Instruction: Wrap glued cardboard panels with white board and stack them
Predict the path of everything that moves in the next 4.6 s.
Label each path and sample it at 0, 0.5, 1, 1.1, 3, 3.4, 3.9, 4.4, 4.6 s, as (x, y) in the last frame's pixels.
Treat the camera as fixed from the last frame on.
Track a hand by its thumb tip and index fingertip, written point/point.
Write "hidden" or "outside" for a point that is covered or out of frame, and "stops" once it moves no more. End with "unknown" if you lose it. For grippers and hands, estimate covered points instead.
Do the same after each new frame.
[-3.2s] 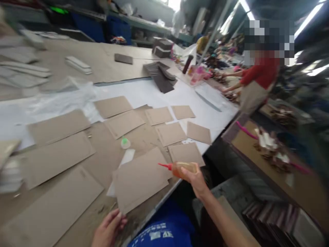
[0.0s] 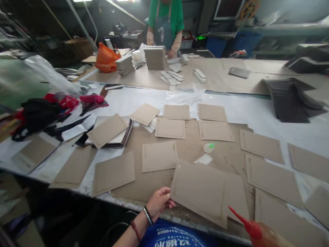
glue bottle with red nozzle: hidden (233, 214) (243, 199) (239, 195) outside outside (245, 203) (228, 183) (229, 186)
brown cardboard panel: (199, 191) (157, 196) stops
brown cardboard panel: hidden (216, 188) (216, 188) (216, 188) hidden (221, 194) (218, 191) stops
left hand: (174, 193)/(173, 194) (137, 217)/(135, 213) unknown

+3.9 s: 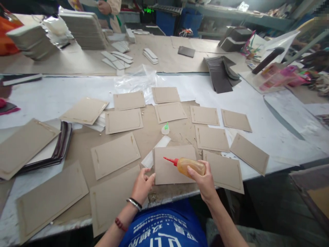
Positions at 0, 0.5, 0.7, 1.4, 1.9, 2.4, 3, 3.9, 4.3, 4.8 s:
glue bottle with red nozzle: (190, 167) (177, 157) (178, 159) (182, 185) (190, 188) (214, 193) (220, 168) (223, 185) (225, 194) (210, 176)
left hand: (155, 172)/(151, 170) (155, 181)/(155, 183) (156, 182)/(155, 183) (156, 182)/(155, 182) (156, 181)/(154, 183) stops
right hand: (189, 169)/(197, 162) (175, 158)/(185, 152) (175, 161)/(185, 154) (179, 186)/(189, 177) (187, 190)/(197, 181) (211, 193)/(222, 187) (217, 169)/(229, 166) (221, 186)/(231, 180) (222, 195)/(232, 188) (206, 174)/(216, 171)

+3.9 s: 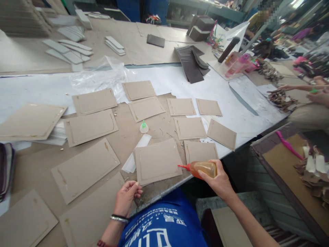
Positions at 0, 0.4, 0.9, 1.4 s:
glue bottle with red nozzle: (203, 169) (205, 177) (190, 165) (161, 164)
right hand: (201, 172)/(208, 163) (202, 179)/(210, 170) (187, 164)/(195, 159) (158, 168)/(168, 157)

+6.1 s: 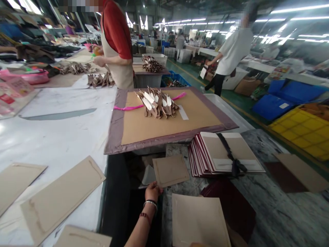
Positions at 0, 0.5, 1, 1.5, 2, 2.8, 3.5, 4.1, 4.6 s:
brown cardboard panel: (171, 170) (163, 176) stops
left hand: (159, 186)/(160, 182) (148, 217)/(149, 208) unknown

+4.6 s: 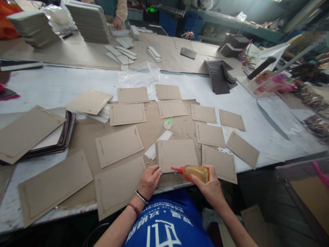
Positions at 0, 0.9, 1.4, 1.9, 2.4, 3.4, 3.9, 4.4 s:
glue bottle with red nozzle: (195, 174) (223, 173) (217, 149) (222, 159) (221, 149) (225, 169) (218, 172) (206, 164)
left hand: (160, 174)/(162, 170) (161, 175)/(163, 170) (164, 174)/(164, 170) (164, 174)/(164, 170) (164, 174)/(164, 170) (165, 170)/(161, 164) (160, 169)/(160, 165) (159, 166)/(160, 161)
right hand: (194, 176)/(202, 168) (221, 173)/(230, 169) (215, 150)/(223, 146) (221, 160)/(226, 155) (219, 151)/(226, 146) (225, 171)/(229, 165) (220, 170)/(216, 166) (209, 162)/(206, 158)

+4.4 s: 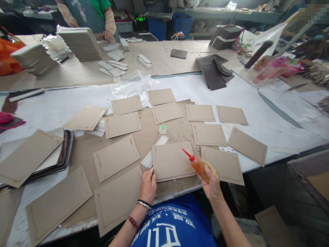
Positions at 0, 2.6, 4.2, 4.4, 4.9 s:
glue bottle with red nozzle: (203, 168) hidden hidden (210, 187) (185, 170)

